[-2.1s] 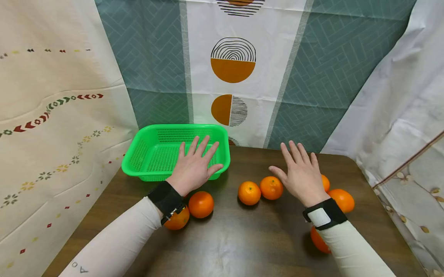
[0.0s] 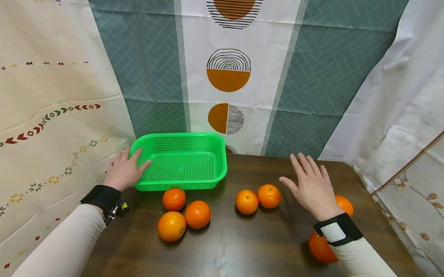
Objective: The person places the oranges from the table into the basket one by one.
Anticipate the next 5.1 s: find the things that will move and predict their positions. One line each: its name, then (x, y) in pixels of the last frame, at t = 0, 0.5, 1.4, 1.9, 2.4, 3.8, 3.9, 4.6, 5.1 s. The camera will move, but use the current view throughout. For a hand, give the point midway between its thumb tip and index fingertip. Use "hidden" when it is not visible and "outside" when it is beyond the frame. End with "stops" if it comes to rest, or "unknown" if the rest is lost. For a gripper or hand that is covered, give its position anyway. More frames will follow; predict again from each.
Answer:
green plastic basket: (179, 161) (179, 161) (182, 160) (187, 161) (193, 162) (214, 162) (215, 161) (227, 162) (234, 162)
left hand: (144, 155) (140, 158) (144, 158) (150, 158) (156, 158) (178, 160) (180, 159) (193, 160) (200, 159)

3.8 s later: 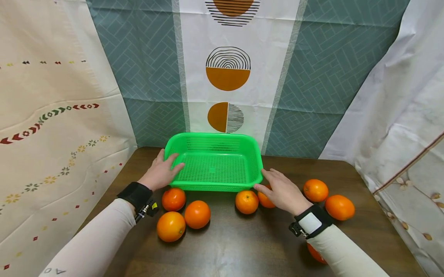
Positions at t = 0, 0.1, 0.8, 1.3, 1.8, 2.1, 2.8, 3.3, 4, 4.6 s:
green plastic basket: (213, 162) (215, 161) (228, 162) (235, 161) stops
left hand: (177, 159) (179, 159) (192, 159) (200, 159) (204, 160) (203, 160) (194, 165) (185, 175) (176, 195) (174, 197)
right hand: (257, 178) (258, 178) (271, 179) (278, 180) (281, 180) (282, 180) (277, 181) (264, 190) stops

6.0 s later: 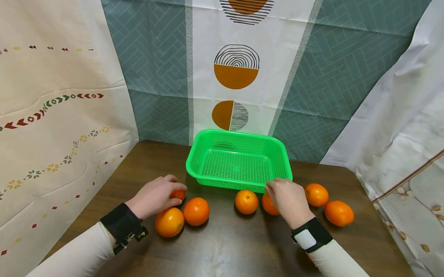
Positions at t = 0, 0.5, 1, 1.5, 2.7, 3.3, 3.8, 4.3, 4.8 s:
small reddish orange: (174, 195) (174, 195) (175, 194) (173, 186) (201, 160) (208, 159) (208, 163) (209, 166) (209, 168)
left hand: (181, 197) (180, 197) (180, 197) (178, 190) (205, 162) (212, 161) (213, 167) (214, 169) (214, 172)

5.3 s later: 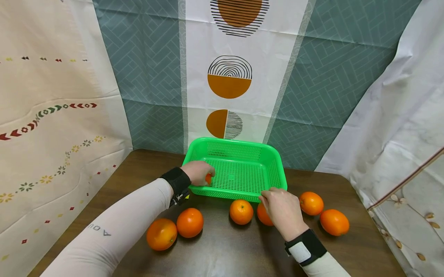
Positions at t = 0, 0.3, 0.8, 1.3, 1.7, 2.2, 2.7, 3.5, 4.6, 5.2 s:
left hand: (209, 181) (208, 181) (207, 181) (206, 180) (207, 180) (211, 177) (216, 168) (211, 168) (188, 183) (184, 201)

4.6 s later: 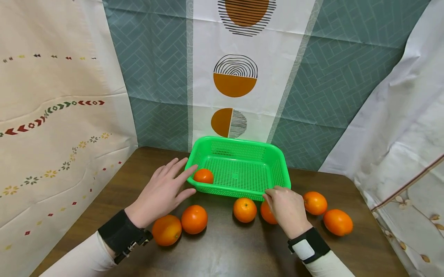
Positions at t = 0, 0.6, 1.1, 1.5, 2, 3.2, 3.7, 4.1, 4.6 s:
left hand: (193, 180) (189, 198) (187, 211) (184, 218) (182, 223) (176, 232) stops

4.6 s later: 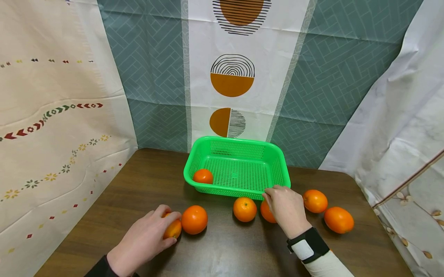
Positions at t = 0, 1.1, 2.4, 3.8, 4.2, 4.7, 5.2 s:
large yellowish orange: (168, 227) (167, 217) (174, 195) (182, 172) (185, 167) (191, 161) (195, 158)
left hand: (176, 231) (175, 222) (180, 198) (187, 175) (190, 170) (195, 164) (199, 160)

